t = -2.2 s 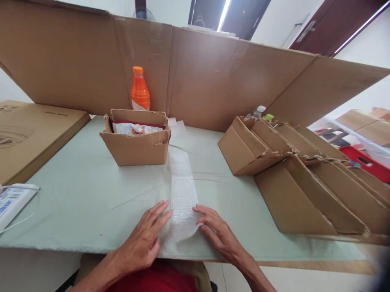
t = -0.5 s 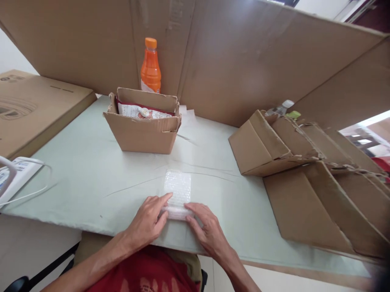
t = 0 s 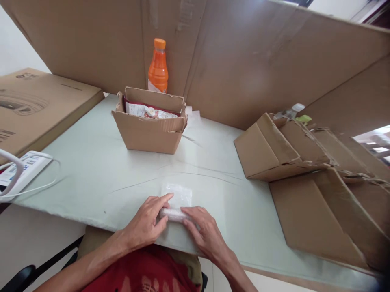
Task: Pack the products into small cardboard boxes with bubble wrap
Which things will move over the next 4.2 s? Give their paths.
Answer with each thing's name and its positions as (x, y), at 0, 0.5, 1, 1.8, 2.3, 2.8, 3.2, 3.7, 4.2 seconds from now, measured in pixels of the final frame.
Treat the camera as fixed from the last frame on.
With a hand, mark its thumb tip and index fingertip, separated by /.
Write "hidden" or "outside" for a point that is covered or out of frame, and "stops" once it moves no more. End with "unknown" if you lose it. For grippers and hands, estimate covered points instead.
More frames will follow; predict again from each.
small open cardboard box with snack packets: (150, 124) (150, 124) (150, 124) (150, 124) (150, 124) (154, 125) (204, 160) (200, 178) (318, 240)
bubble wrap strip: (176, 206) (178, 196) (181, 212) (154, 101) (150, 121) (151, 120) (195, 157) (200, 176) hidden
left hand: (165, 212)/(175, 195) (164, 202)/(160, 183) (171, 213)/(174, 186) (125, 131)/(127, 111) (125, 124)/(121, 101) (130, 132)/(126, 124) (166, 165)/(167, 151) (170, 182)/(166, 173) (223, 238)/(231, 213)
right hand: (187, 216)/(180, 208) (188, 208)/(182, 199) (185, 227)/(185, 196) (161, 106)/(159, 103) (156, 119)/(152, 119) (178, 143)/(178, 133) (220, 189)/(224, 185) (224, 218)/(245, 178) (291, 255)/outside

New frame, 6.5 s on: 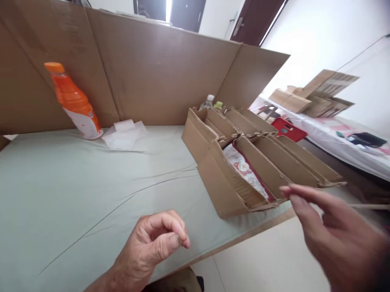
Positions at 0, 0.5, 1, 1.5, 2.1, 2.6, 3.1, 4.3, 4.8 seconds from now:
bubble wrap strip: hidden (237, 159) (169, 194) (139, 187) (111, 129) stops
bubble wrap piece: (211, 131) (211, 131) (211, 131) (215, 119) (125, 126) stops
bubble wrap piece: hidden hidden hidden hidden hidden hidden hidden (106, 126) (98, 145)
left hand: (180, 234)/(183, 242) (189, 217)/(186, 224) (168, 192)/(171, 190) (133, 183)/(137, 182) (106, 136)/(100, 136) (121, 167)/(117, 161) (182, 176)/(178, 169) (114, 130)/(112, 133) (126, 161)/(121, 152)
right hand: (286, 188)/(277, 176) (247, 163)/(246, 158) (215, 127)/(214, 130) (215, 114)/(217, 116) (137, 99)/(137, 99) (271, 159)/(269, 161) (261, 168)/(255, 166) unknown

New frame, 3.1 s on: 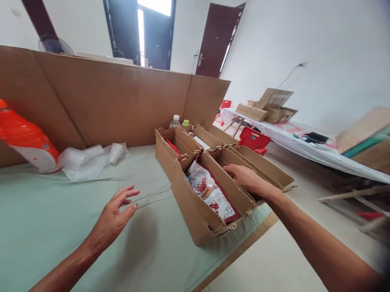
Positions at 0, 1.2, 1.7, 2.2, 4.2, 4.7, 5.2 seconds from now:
bubble wrap piece: hidden (60, 157) (50, 179) stops
long bubble wrap roll: hidden hidden hidden (179, 121) (93, 166) (92, 170) (91, 168)
left hand: (138, 202)/(140, 194) (66, 160)/(66, 162) (85, 192)/(81, 181) (83, 194)/(85, 182) (83, 174)/(90, 166) (86, 183)/(93, 170) (90, 179)/(91, 166)

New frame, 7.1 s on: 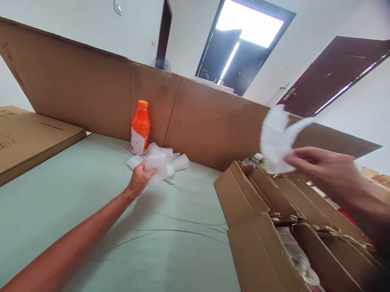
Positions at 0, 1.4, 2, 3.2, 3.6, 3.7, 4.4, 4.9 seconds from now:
small open cardboard box with snack packets: (286, 258) (286, 258) outside (118, 185) (115, 185) (123, 186) (115, 182) (115, 182)
bubble wrap piece: (157, 165) (150, 152) (150, 152) (150, 152) (150, 152) (150, 152) (150, 152) hidden
bubble wrap strip: (278, 140) (166, 155) (166, 155) (166, 155) (166, 155) (166, 155) (156, 238) (158, 248)
left hand: (157, 170)/(157, 165) (147, 186)/(148, 172) (126, 286)/(140, 259) (99, 205)/(93, 197) (99, 204)/(92, 195) (99, 206)/(93, 196) (89, 256)/(85, 224) (131, 291)/(148, 276)
right hand: (267, 154)/(266, 155) (176, 200)/(180, 187) outside (144, 222)/(151, 197) (183, 181)/(178, 170) (181, 169)/(176, 165) (157, 273)/(148, 270) (161, 275)/(156, 266)

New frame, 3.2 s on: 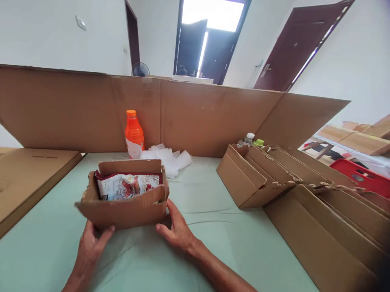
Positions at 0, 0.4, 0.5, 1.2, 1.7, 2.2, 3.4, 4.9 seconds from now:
bubble wrap strip: (166, 156) (166, 156) (166, 156) (176, 237) (180, 246) (181, 287) (186, 226) (118, 192)
left hand: (114, 221)/(106, 215) (114, 221)/(104, 214) (113, 222)/(105, 215) (118, 271)/(107, 242) (165, 291)/(177, 273) outside/(178, 291) (119, 258)/(116, 232) (113, 247)/(122, 228)
right hand: (161, 225)/(161, 200) (188, 177)/(180, 168) (183, 167)/(177, 164) (185, 268)/(176, 268) (190, 269)/(182, 262) outside/(184, 288) (188, 234)/(184, 227) unknown

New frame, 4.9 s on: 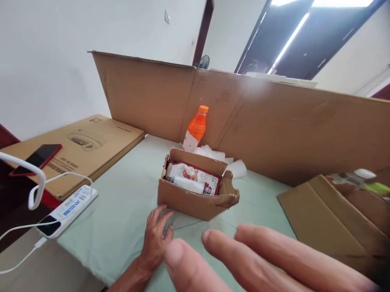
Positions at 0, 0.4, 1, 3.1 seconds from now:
small open cardboard box with snack packets: (195, 188) (195, 188) (196, 200) (124, 125)
bubble wrap strip: (188, 184) (188, 184) (191, 197) hidden

